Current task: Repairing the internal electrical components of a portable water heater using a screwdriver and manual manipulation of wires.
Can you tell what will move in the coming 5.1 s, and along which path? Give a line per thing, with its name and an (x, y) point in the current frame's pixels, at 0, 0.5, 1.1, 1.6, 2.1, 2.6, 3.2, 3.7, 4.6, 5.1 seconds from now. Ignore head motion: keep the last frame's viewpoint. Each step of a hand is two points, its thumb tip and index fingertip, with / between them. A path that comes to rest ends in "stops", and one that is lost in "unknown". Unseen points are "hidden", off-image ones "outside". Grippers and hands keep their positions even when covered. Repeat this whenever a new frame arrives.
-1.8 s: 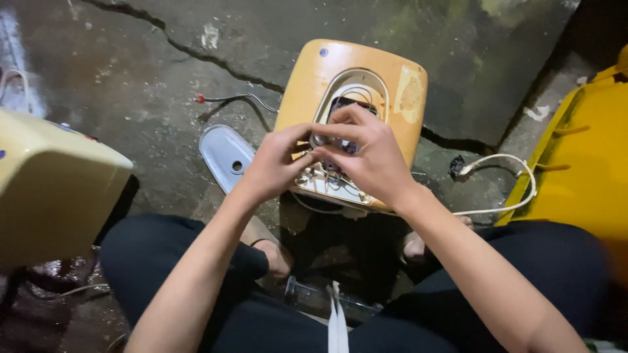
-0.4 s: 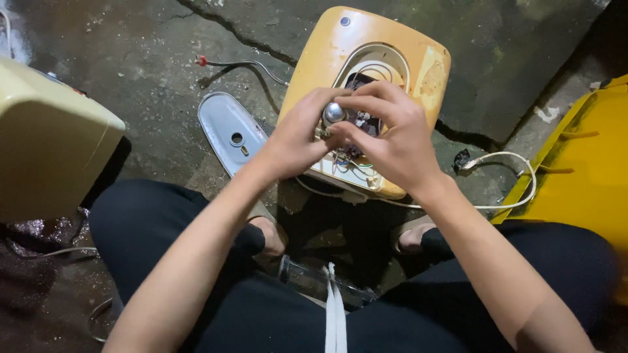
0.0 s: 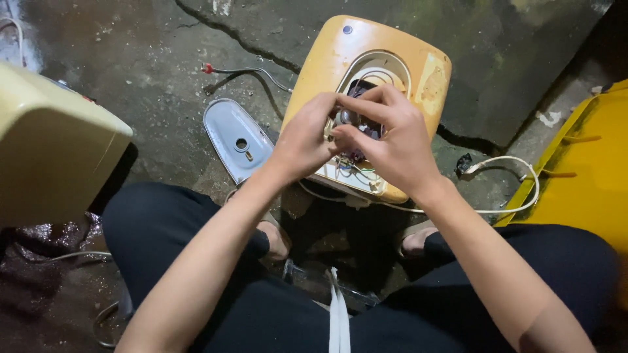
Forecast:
grey and black handled screwdriver: (345, 118) (351, 118) (346, 126) (350, 127) (352, 127) (354, 127) (370, 148) (371, 149) (347, 184) (414, 174)
left hand: (350, 140)/(351, 106) (341, 143)/(351, 115) (345, 147)/(335, 128) (339, 149)/(343, 130) (352, 153)/(347, 119) (348, 145)/(339, 126) (320, 153)/(322, 147) (318, 149)/(324, 144) (318, 150)/(325, 137) (320, 150)/(324, 146)
right hand: (334, 129)/(339, 99) (342, 135)/(336, 101) (335, 137)/(327, 103) (338, 138)/(328, 105) (336, 138)/(328, 104) (338, 141)/(330, 102) (378, 159)/(377, 128) (379, 160)/(377, 129) (340, 188)/(337, 169) (406, 160)/(409, 152)

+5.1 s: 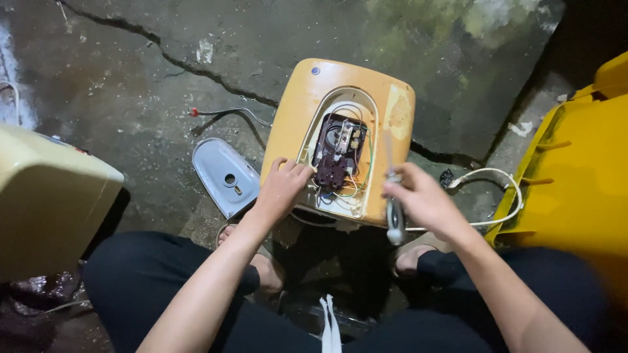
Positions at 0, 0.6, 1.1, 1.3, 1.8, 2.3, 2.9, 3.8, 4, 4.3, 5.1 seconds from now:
grey and black handled screwdriver: (394, 196) (417, 157) (420, 154) (420, 152) (418, 150) (425, 153) (419, 153) (423, 150) (425, 148) (425, 148) (415, 147)
right hand: (383, 184)/(387, 175) (411, 145)/(414, 139) (418, 141)/(420, 136) (416, 140)/(418, 134) (413, 139)/(415, 133) (419, 142)/(423, 138) (417, 140)/(419, 137) (427, 133)/(429, 130) (427, 132)/(428, 130) (428, 131)/(429, 130) (415, 134)/(415, 130)

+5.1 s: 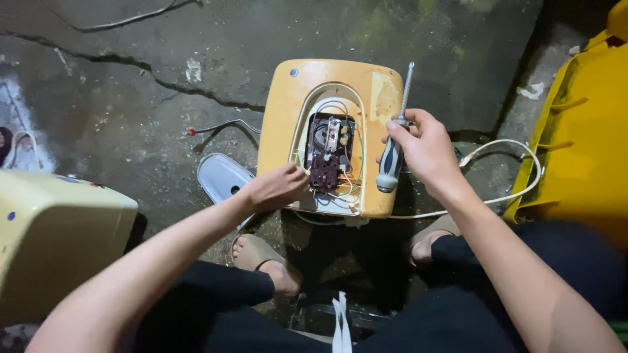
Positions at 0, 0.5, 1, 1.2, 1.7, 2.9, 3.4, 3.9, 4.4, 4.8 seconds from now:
grey and black handled screwdriver: (394, 137) (396, 136) (393, 136) (392, 135) (391, 137) (391, 149) (331, 205) (340, 208) (305, 178) (299, 183)
left hand: (293, 189)/(300, 180) (290, 187)/(292, 180) (286, 189)/(299, 180) (291, 184)/(305, 177) (287, 189)/(305, 179) (222, 184)/(210, 170) (269, 195)/(264, 155) (304, 195)/(314, 192) (306, 195)/(306, 193) (306, 197)/(305, 193)
right hand: (390, 124)/(394, 119) (389, 123)/(392, 118) (386, 124)/(389, 120) (386, 123)/(390, 119) (387, 122)/(391, 117) (389, 137)/(389, 132) (315, 192)/(317, 185) (316, 177)/(325, 182) (306, 173)/(299, 152) (299, 189)/(290, 165)

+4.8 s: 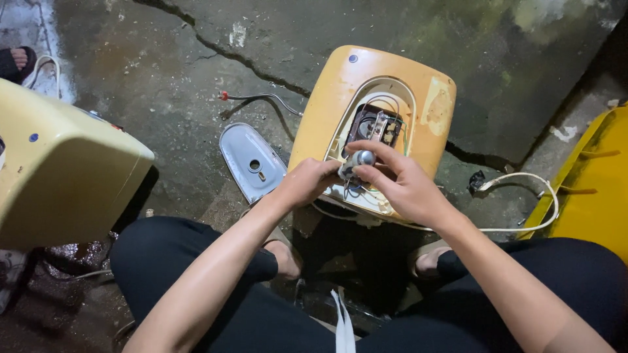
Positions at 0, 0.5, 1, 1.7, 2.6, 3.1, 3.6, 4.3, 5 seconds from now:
grey and black handled screwdriver: (356, 164) (348, 168) (342, 168) (344, 162) (349, 160) stops
left hand: (343, 181)/(341, 177) (332, 181)/(334, 176) (335, 190)/(335, 173) (342, 177)/(329, 168) (348, 180)/(350, 156) (349, 176)/(351, 155) (340, 182)/(344, 162) (355, 169)/(336, 159) (346, 180)/(347, 166)
right hand: (358, 170)/(349, 145) (345, 179)/(337, 154) (337, 180)/(334, 155) (338, 170)/(341, 148) (344, 168)/(344, 145) (345, 170)/(345, 143) (342, 167)/(337, 145) stops

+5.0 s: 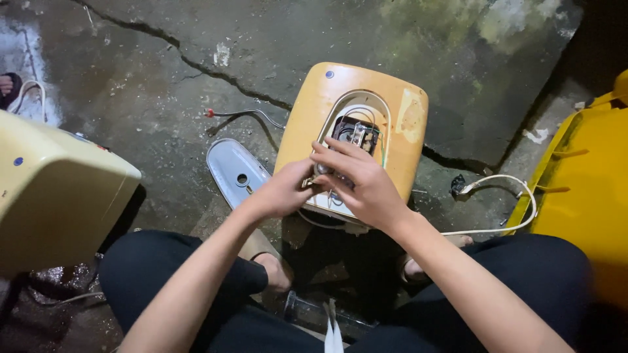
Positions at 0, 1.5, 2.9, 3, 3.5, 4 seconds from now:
left hand: (324, 190)/(324, 177) (329, 189)/(316, 178) (327, 196)/(325, 166) (328, 196)/(330, 162) (314, 195)/(322, 172) (324, 189)/(319, 173)
right hand: (320, 177)/(311, 153) (320, 178)/(314, 143) (317, 186)/(300, 161) (315, 189)/(300, 162) (318, 183)/(302, 156) (318, 185)/(304, 151)

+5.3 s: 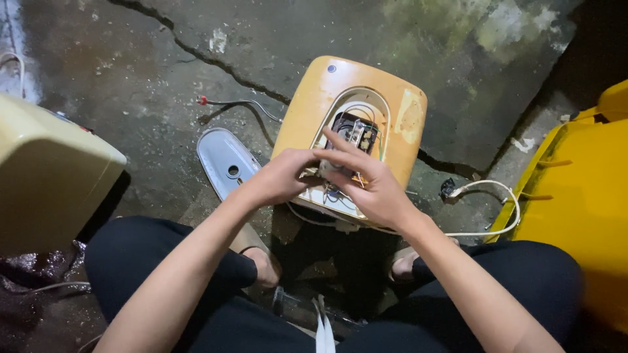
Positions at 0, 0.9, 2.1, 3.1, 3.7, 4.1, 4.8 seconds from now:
grey and black handled screwdriver: (331, 168) (342, 168) (379, 210) (382, 187) (400, 222) (398, 225) (392, 225)
small metal screw: hidden hidden hidden (357, 161) (354, 147) (352, 149) (348, 155)
left hand: (317, 184)/(332, 164) (307, 179)/(306, 179) (330, 153)/(338, 146) (353, 171)/(356, 155) (347, 160)/(356, 131) (341, 156)/(346, 154) (335, 157)/(345, 159)
right hand: (326, 176)/(313, 148) (334, 179)/(331, 143) (369, 183)/(348, 186) (381, 194)/(366, 160) (375, 185)/(362, 154) (368, 188)/(353, 160) (365, 196)/(345, 171)

